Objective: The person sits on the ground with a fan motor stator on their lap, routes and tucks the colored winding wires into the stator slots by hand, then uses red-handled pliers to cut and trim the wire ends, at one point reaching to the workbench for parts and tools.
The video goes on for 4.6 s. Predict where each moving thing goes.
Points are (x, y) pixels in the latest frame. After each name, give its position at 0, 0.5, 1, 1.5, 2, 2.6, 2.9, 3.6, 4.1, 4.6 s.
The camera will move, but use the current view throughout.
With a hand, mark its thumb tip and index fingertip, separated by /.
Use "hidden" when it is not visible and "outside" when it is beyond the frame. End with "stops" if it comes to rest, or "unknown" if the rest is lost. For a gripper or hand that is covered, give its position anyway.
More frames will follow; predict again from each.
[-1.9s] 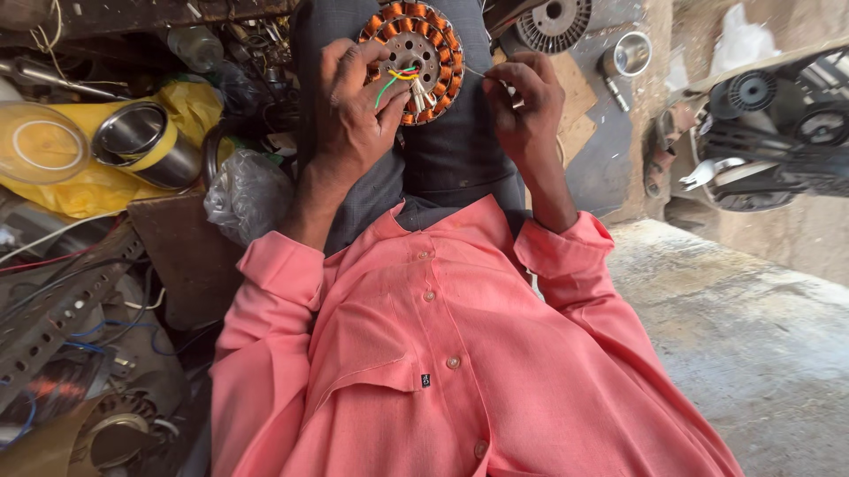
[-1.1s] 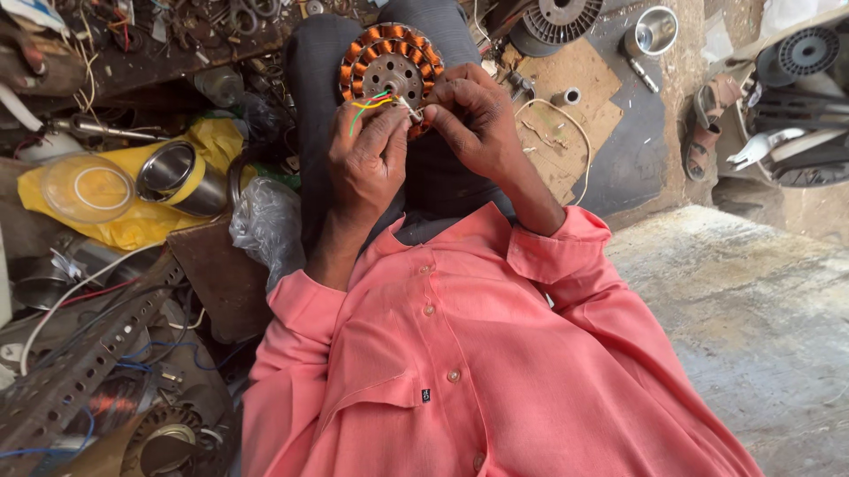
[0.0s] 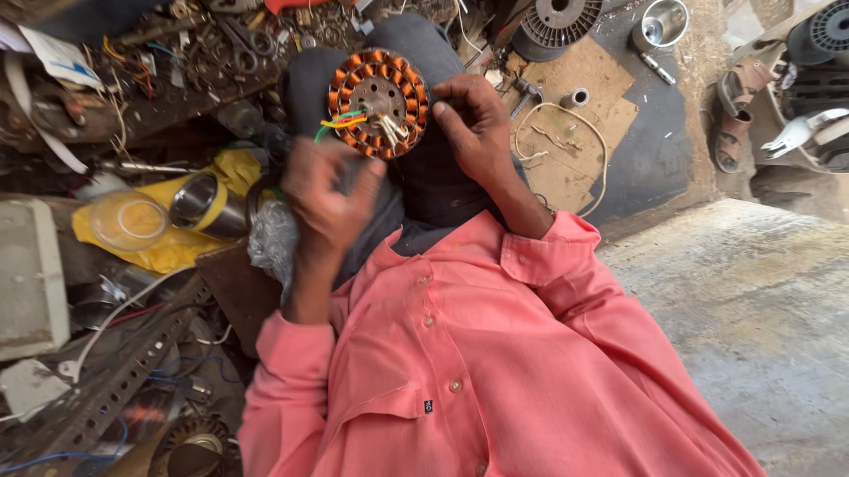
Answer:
copper-wound fan stator with colored leads: (378, 102) (373, 113) (296, 203) (288, 176) (279, 160) (248, 174) (287, 109) (285, 160) (292, 153) (324, 119)
left hand: (386, 153)/(349, 134) (377, 78)/(369, 35) (137, 137)/(174, 116) (147, 109)/(236, 105) (149, 132)/(196, 75) (167, 169)/(76, 80) (174, 165)/(77, 82) (287, 149)/(182, 66) (295, 144)/(208, 67) (270, 186)/(174, 88)
right hand: (441, 108)/(441, 94) (447, 112)/(447, 82) (311, 222)/(326, 176) (306, 189)/(305, 174) (339, 212)/(359, 158) (354, 198)/(339, 129) (375, 145)/(360, 132) (338, 217)/(307, 224) (338, 212)/(309, 189) (374, 159)/(356, 132)

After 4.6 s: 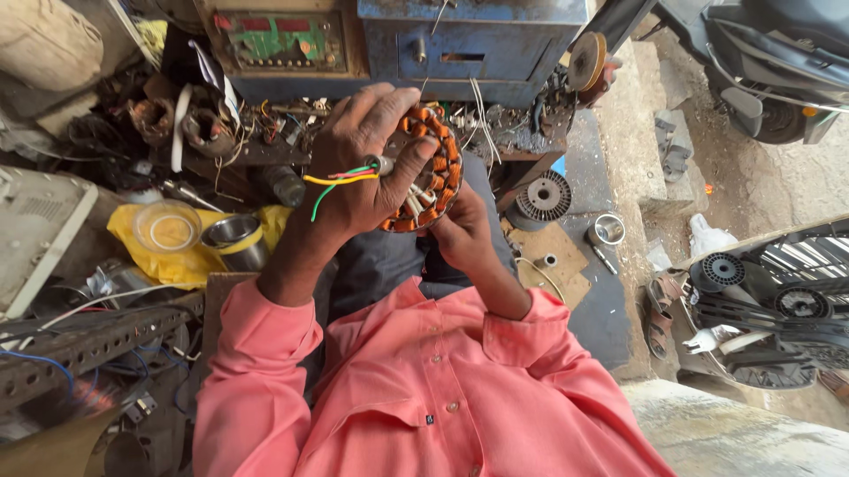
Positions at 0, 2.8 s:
copper-wound fan stator with colored leads: (414, 168) (442, 235)
left hand: (432, 147)/(409, 93) (315, 112)/(314, 111)
right hand: (427, 210)/(418, 193) (424, 135)/(416, 131)

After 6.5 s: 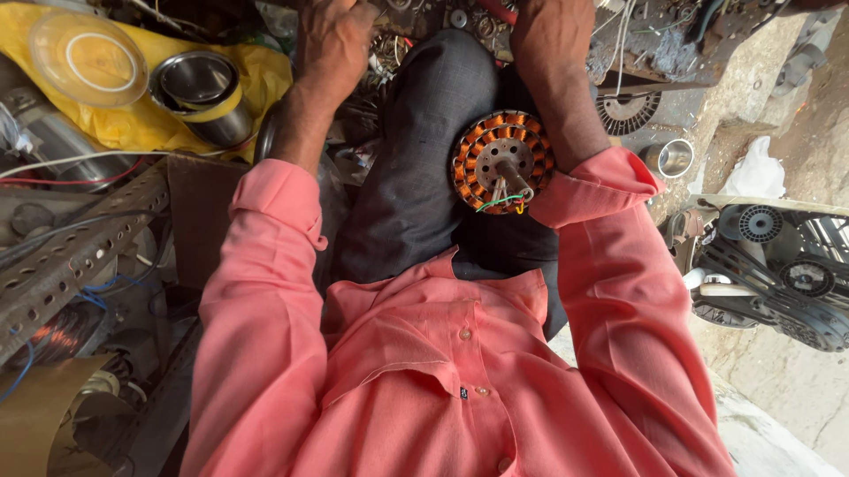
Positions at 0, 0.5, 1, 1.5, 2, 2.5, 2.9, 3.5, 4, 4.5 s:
copper-wound fan stator with colored leads: (503, 162) (503, 162) (503, 162) (503, 162) (503, 162) (503, 162) (503, 162) (506, 139) (500, 133) (500, 133)
small beige insulation paper piece: hidden hidden hidden hidden hidden outside hidden hidden hidden (471, 191)
right hand: outside/(529, 2) outside outside outside outside outside (569, 33)/(572, 11) (505, 165)/(521, 143) (488, 223)/(492, 211) (494, 210)/(500, 193)

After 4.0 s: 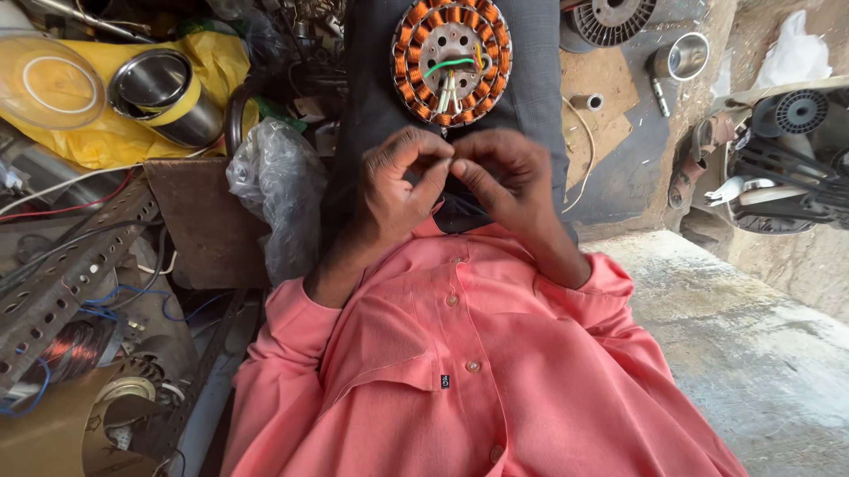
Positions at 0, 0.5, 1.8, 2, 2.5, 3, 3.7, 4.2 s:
copper-wound fan stator with colored leads: (450, 58) (450, 58) (450, 63) (450, 64) (450, 64) (455, 72) (451, 83) (447, 80)
small beige insulation paper piece: hidden (434, 131) hidden hidden (428, 103) (430, 107) (429, 105) (440, 155)
left hand: (443, 159)/(446, 148) (425, 139)/(427, 127) (423, 98)/(445, 78) (429, 98)/(453, 74) (432, 111)/(447, 71) (427, 112)/(451, 56) (411, 90)/(424, 59) (439, 161)/(437, 139)
right hand: (461, 163)/(463, 149) (469, 148)/(472, 129) (442, 135)/(457, 97) (441, 132)/(457, 98) (441, 136)/(457, 98) (440, 135)/(456, 97) (441, 136)/(457, 98) (450, 157)/(444, 158)

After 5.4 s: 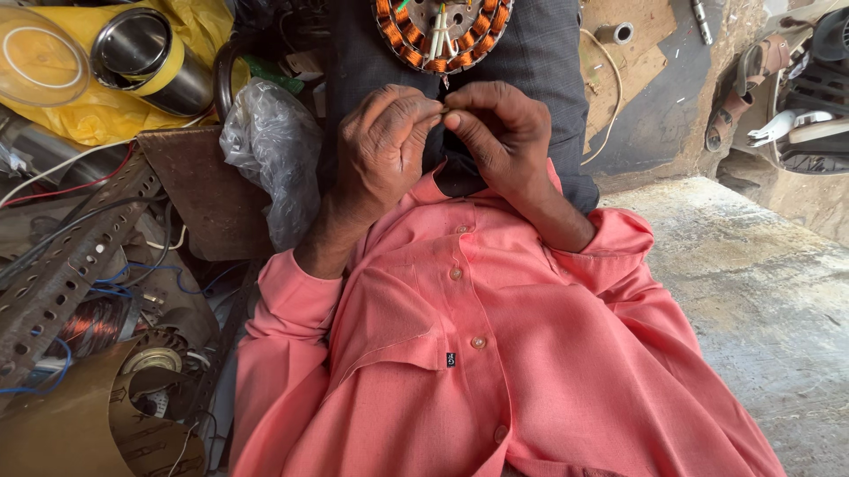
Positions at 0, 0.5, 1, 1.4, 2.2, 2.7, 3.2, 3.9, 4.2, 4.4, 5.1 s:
copper-wound fan stator with colored leads: (443, 20) (443, 20) (443, 20) (443, 20) (451, 14) (451, 12) (441, 5) (440, 1) outside outside outside
small beige insulation paper piece: (443, 111) (429, 80) (414, 44) (421, 44) hidden hidden hidden hidden hidden hidden hidden
thin tie wire: (446, 82) (446, 82) (446, 82) (446, 82) (446, 82) (446, 82) (446, 82) (446, 82) (446, 82) (446, 78) (449, 62)
left hand: (437, 112)/(432, 102) (429, 126)/(444, 106) (401, 61)/(408, 44) (420, 49)/(416, 13) (422, 35)/outside (421, 34)/outside (407, 52)/(415, 2) (405, 55)/(407, 1) (443, 23)/outside outside outside
right hand: (450, 117)/(455, 105) (455, 104)/(455, 109) (476, 84)/(482, 63) (489, 77)/(494, 59) (453, 80)/(462, 32) (447, 79)/(463, 24) (442, 79)/(460, 33) (457, 73)/(473, 24) (538, 69)/(565, 27) (527, 75)/(568, 22) (449, 52)/(432, 67)

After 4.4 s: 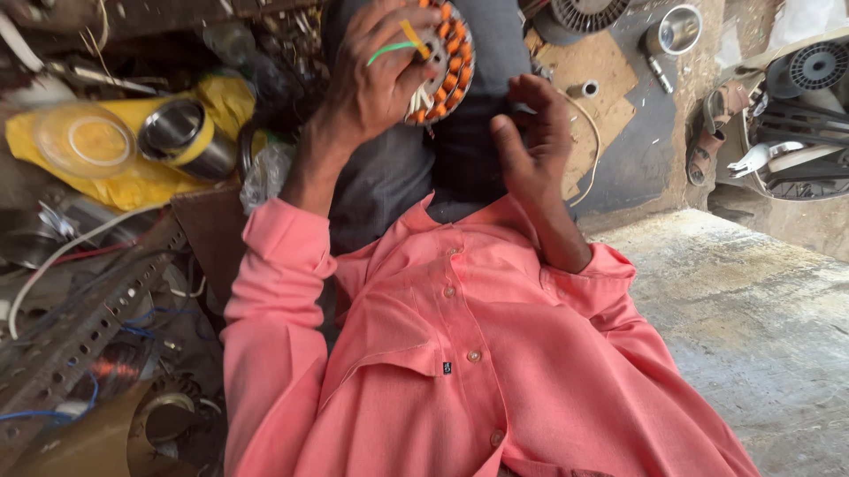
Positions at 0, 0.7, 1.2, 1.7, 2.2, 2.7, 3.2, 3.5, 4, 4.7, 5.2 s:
copper-wound fan stator with colored leads: (417, 61) (385, 43) (410, 63) (462, 79) (456, 110) (449, 111) (449, 111) (446, 111) (453, 108) (437, 78) (437, 79)
thin tie wire: (430, 129) (428, 113) (427, 99) hidden hidden hidden hidden hidden hidden hidden hidden
left hand: (441, 65)/(430, 38) (397, 52)/(383, 29) (347, 22)/(374, 15) (431, 86)/(459, 67) (442, 131)/(447, 117) (427, 126)/(422, 121) (429, 132)/(423, 127) (428, 133)/(422, 124) (425, 157)/(462, 54) (432, 104)/(433, 93) (431, 102)/(427, 97)
right hand: (498, 122)/(526, 78) (427, 107)/(416, 120) (438, 125)/(443, 135) (462, 79)/(464, 86) (451, 132)/(452, 128) (465, 104)/(450, 103) (456, 122)/(462, 110) (436, 121)/(432, 108) (438, 131)/(433, 119) (454, 116)/(456, 112) (451, 118)/(448, 111)

